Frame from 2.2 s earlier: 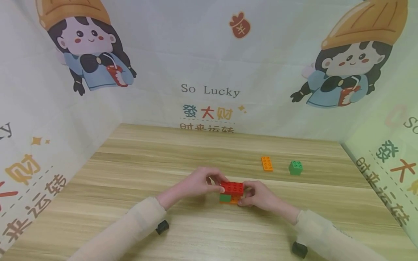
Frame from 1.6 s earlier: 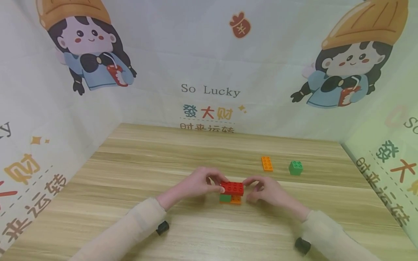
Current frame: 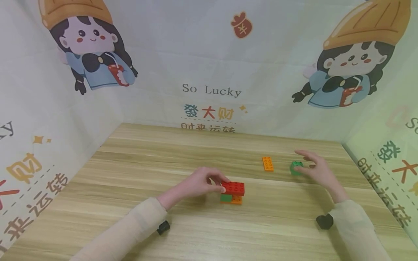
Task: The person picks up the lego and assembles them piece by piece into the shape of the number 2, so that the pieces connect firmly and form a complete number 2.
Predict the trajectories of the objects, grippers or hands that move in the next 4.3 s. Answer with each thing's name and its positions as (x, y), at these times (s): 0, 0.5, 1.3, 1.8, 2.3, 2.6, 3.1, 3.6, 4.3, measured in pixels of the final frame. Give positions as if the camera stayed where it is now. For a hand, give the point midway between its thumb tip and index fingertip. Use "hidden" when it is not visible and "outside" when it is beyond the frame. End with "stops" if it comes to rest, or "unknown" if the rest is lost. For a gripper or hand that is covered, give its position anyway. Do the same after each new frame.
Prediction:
green square lego brick: (297, 168) (297, 168) (297, 168) (295, 167) (291, 163) (283, 161) (266, 162) (254, 165) (244, 173)
right hand: (284, 157) (284, 161) (285, 163) (284, 162) (280, 158) (273, 157) (258, 158) (246, 162) (238, 170)

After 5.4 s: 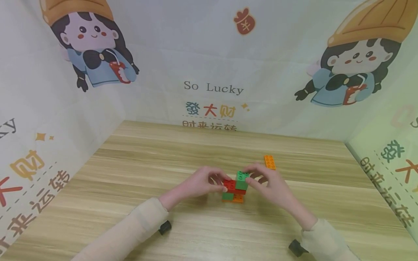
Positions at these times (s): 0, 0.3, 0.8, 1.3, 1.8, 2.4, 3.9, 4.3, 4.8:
right hand: (236, 173) (236, 173) (236, 173) (236, 175) (236, 175) (236, 176) (235, 173) (242, 162) (252, 150)

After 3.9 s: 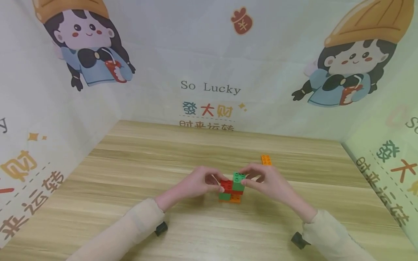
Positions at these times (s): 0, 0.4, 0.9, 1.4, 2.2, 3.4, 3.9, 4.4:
right hand: (233, 174) (239, 163) (249, 150) (255, 147) (256, 154) (253, 161) (255, 162) (254, 158)

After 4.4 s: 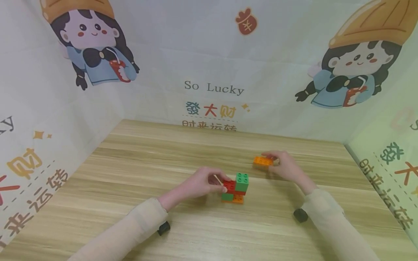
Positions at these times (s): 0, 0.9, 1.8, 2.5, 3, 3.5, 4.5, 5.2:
flat orange lego plate: (263, 161) (253, 152) (244, 161) (240, 169) (238, 172) (238, 174) stops
right hand: (257, 159) (249, 151) (242, 161) (239, 167) (237, 170) stops

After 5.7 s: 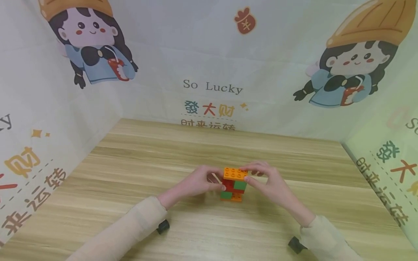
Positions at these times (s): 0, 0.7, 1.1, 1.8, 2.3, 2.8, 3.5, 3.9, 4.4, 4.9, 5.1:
green square lego brick: (240, 185) (240, 185) (240, 185) (240, 185) (240, 185) (240, 185) (240, 175) (240, 171) (240, 167) (241, 164) (241, 163)
flat orange lego plate: (235, 174) (235, 174) (235, 174) (236, 174) (236, 173) (236, 173) (236, 164) (236, 161) (236, 157) stops
red, green and orange lego assembly: (232, 191) (232, 191) (232, 190) (232, 190) (232, 191) (233, 191) (232, 186) (232, 184) (232, 181) stops
left hand: (221, 182) (220, 181) (220, 182) (220, 182) (220, 182) (220, 181) (221, 174) (222, 172) (222, 168) (222, 172) (221, 174)
right hand: (235, 171) (235, 171) (234, 171) (234, 171) (234, 171) (235, 171) (235, 164) (234, 168) (234, 164) stops

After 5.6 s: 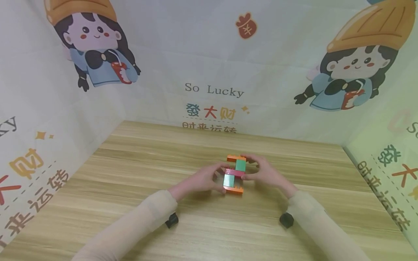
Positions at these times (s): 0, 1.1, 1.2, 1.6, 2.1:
green square lego brick: (240, 165) (240, 169) (240, 170) (240, 173) (240, 174)
flat orange lego plate: (236, 158) (235, 164) (236, 165) (236, 168) (235, 169)
red, green and orange lego assembly: (234, 181) (234, 183) (234, 184) (234, 187) (234, 189)
left hand: (224, 175) (222, 179) (222, 180) (221, 182) (220, 185)
right hand: (233, 163) (235, 167) (235, 168) (235, 170) (235, 172)

